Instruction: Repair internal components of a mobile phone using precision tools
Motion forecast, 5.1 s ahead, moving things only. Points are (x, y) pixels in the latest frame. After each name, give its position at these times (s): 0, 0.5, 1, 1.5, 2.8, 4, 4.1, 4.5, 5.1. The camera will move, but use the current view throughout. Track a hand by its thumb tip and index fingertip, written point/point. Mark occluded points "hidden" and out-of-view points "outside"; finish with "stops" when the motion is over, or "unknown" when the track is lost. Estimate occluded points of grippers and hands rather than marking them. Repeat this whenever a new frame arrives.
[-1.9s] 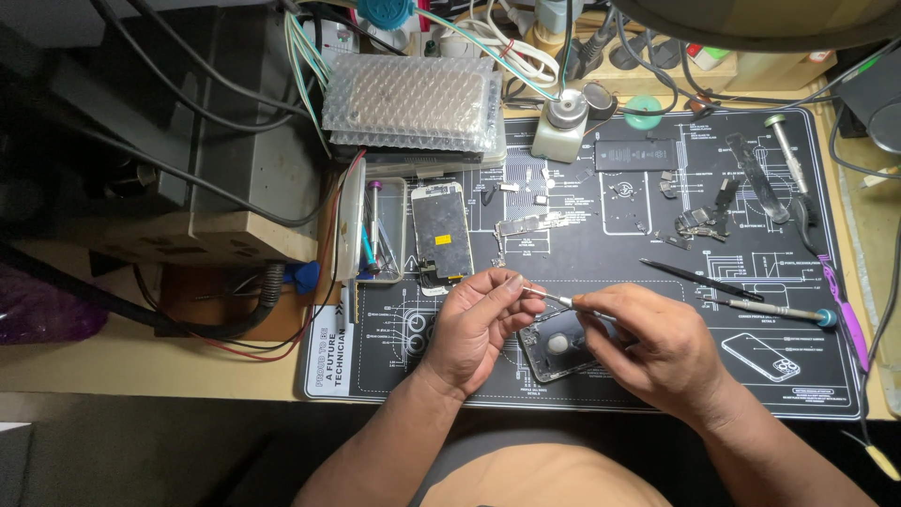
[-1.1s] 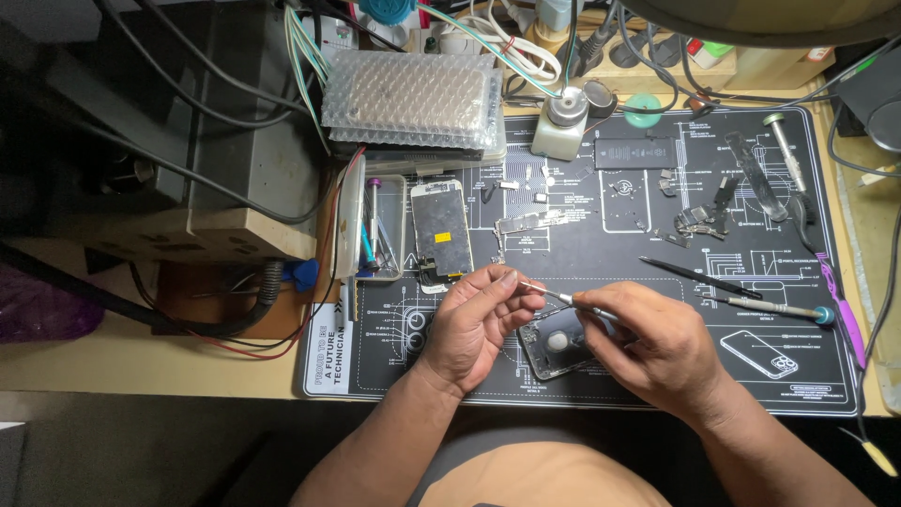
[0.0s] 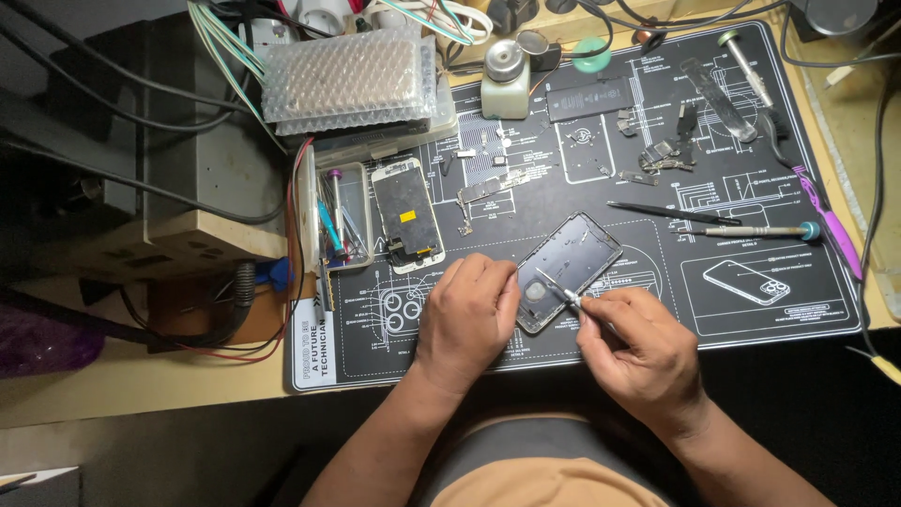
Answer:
left hand: (508, 277)/(509, 285) (514, 280)/(520, 277) (516, 278)/(522, 274) (516, 275)/(522, 271) (516, 275)/(522, 272) (497, 287)/(520, 273) stops
right hand: (588, 315)/(585, 302) (581, 315)/(572, 309) (581, 310)/(573, 310) (582, 311)/(575, 311) (579, 312)/(571, 308) (561, 315)/(555, 291) (568, 307)/(559, 290) (565, 308)/(558, 291) (553, 308)/(555, 281)

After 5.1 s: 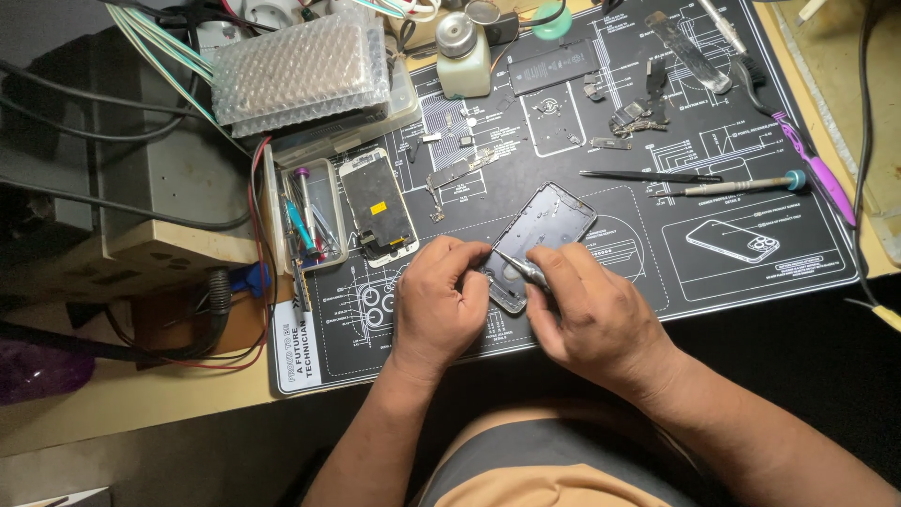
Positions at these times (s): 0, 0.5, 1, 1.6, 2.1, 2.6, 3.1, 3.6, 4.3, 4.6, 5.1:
silver precision screwdriver: (531, 273) (525, 269) (527, 269) (531, 273) (530, 272) (528, 270) (535, 278) (563, 267) (512, 259) (495, 251) (494, 252)
left hand: (466, 272)/(489, 254) (466, 271)/(489, 253) (466, 270)/(489, 252) (466, 273)/(489, 255) (465, 272)/(488, 254) (464, 272)/(487, 254) (460, 264)/(478, 242) (483, 240)/(478, 242) (445, 214)/(457, 219) stops
right hand: (527, 286)/(526, 256) (534, 281)/(529, 260) (536, 277)/(530, 263) (532, 279)/(531, 254) (531, 279)/(526, 258) (529, 277)/(540, 276) (538, 286)/(543, 275) (563, 272)/(565, 259) (520, 269)/(511, 263) (498, 261)/(492, 256) (497, 260)/(490, 255)

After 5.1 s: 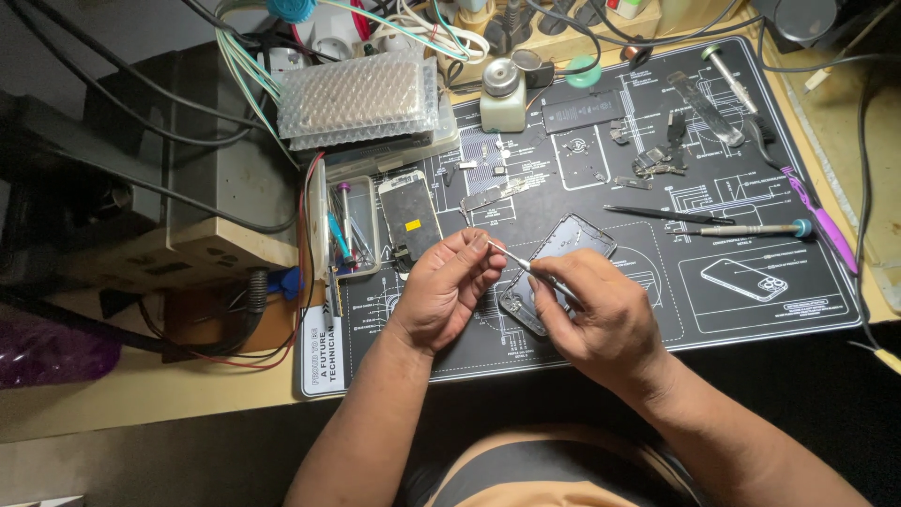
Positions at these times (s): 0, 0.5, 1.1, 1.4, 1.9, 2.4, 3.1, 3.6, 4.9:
silver precision screwdriver: (532, 269) (532, 269) (532, 272) (535, 272) (536, 271) (564, 304) (553, 306) stops
left hand: (480, 238)/(492, 244) (481, 237)/(493, 243) (483, 238)/(493, 244) (484, 238)/(494, 244) (483, 236)/(496, 245) (493, 283)/(499, 279) (498, 294)/(502, 292) stops
right hand: (534, 277)/(529, 272) (534, 281)/(529, 273) (535, 283)/(529, 275) (540, 285)/(533, 277) (546, 289)/(534, 280) (577, 325)/(563, 306) (569, 327)/(556, 307) (565, 327)/(551, 305) (555, 318)/(553, 309)

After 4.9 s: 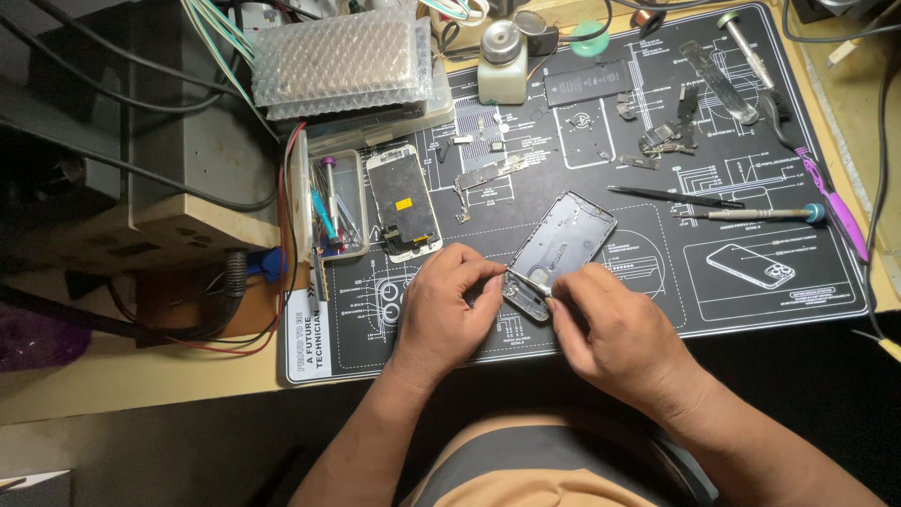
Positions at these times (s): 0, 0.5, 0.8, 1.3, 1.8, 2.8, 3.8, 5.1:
silver precision screwdriver: (548, 292) (548, 289) (546, 289) (545, 290) (644, 265) (652, 287) (626, 283) (726, 271)
gray phone rear housing: (558, 256) (558, 256) (558, 256) (558, 256) (559, 260) (555, 254) (549, 249) (545, 292)
left hand: (497, 279)/(503, 273) (497, 279)/(503, 273) (497, 279)/(503, 273) (496, 279)/(503, 273) (511, 281)/(499, 257) (499, 296)/(512, 240) (503, 295)/(498, 226) (520, 311)/(514, 212)
right hand: (552, 305)/(551, 295) (557, 294)/(552, 297) (555, 297)/(554, 293) (550, 298)/(550, 292) (620, 257)/(625, 230) (653, 276)/(620, 248) (622, 270)/(625, 257) (688, 252)/(682, 243)

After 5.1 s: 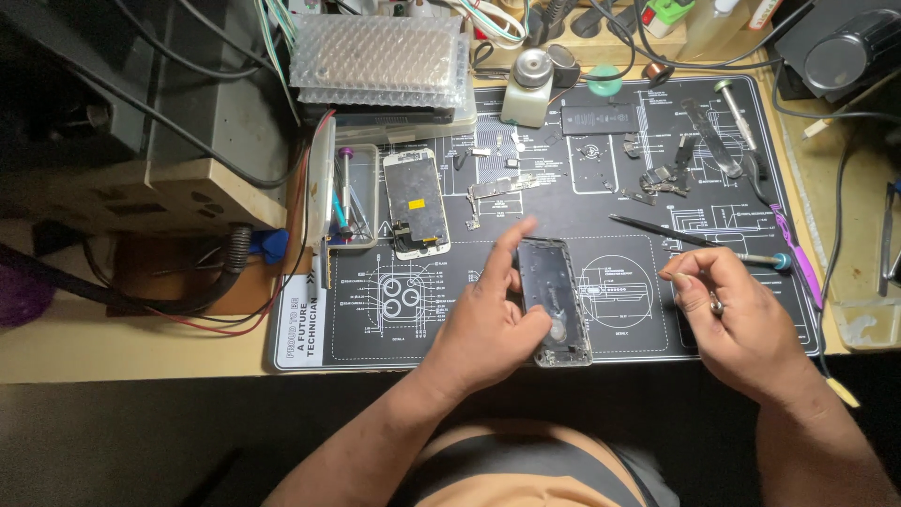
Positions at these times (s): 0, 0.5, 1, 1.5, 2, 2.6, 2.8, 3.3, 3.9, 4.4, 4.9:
silver precision screwdriver: (714, 303) (655, 277) (636, 271) (642, 250) (641, 243) (626, 262) (614, 271) (616, 266) (590, 293) (573, 309) (560, 302)
gray phone rear housing: (553, 301) (556, 312) (560, 304) (571, 298) (577, 296) (564, 297) (564, 297) (564, 297) (564, 297) (554, 296) (553, 297)
left hand: (531, 316)/(535, 223) (544, 342)/(552, 305) (541, 319)/(536, 310) (560, 319)/(545, 305) (558, 325)/(549, 278) (569, 261)/(568, 250) (560, 263)/(569, 262) (543, 250)/(550, 253) (538, 262)/(549, 259) (515, 269)/(525, 259) (528, 271)/(521, 279)
right hand: (683, 282)/(677, 274) (630, 261)/(631, 264) (615, 265)/(621, 271) (620, 248)/(623, 256) (616, 250)/(618, 252) (590, 262)/(587, 268) (585, 269)/(583, 270) (569, 271)/(567, 261) (568, 273)/(566, 266) (575, 282)/(582, 287) (571, 288)/(580, 287)

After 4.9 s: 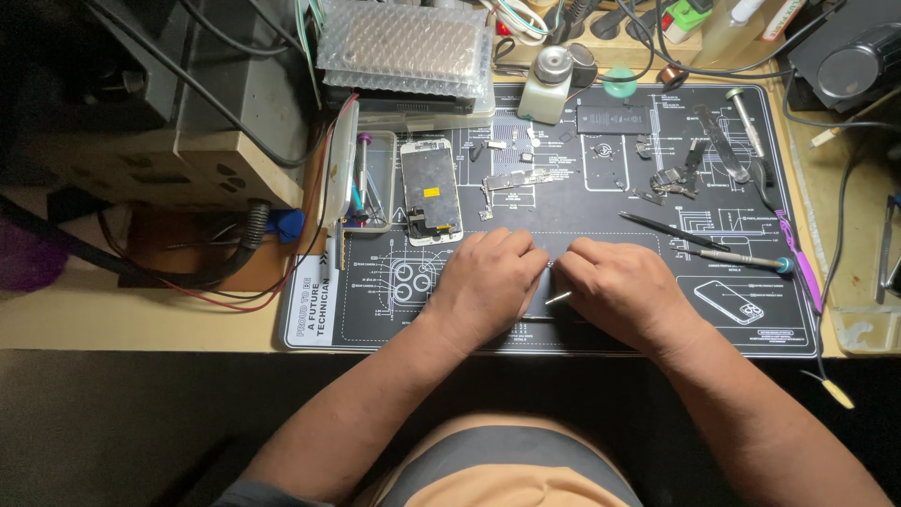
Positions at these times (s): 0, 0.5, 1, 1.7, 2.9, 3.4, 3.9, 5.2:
silver precision screwdriver: (565, 296) (566, 300) (584, 298) (623, 264) (659, 251) (606, 229) (598, 227) (619, 272)
gray phone rear housing: (559, 290) (556, 291) (559, 292) (559, 292) (568, 273) (560, 275) stops
left hand: (535, 264)/(528, 272) (535, 264)/(523, 275) (539, 258)/(527, 270) (532, 263)/(521, 275) (511, 269)/(507, 279) (512, 272)/(507, 277) (512, 271)/(507, 276) (507, 262)/(508, 265)
right hand: (576, 282)/(585, 282) (576, 287)/(579, 286) (586, 284)/(578, 276) (605, 271)/(609, 239) (632, 251)/(642, 221) (584, 228)/(584, 218) (575, 225)/(572, 215) (593, 276)/(591, 259)

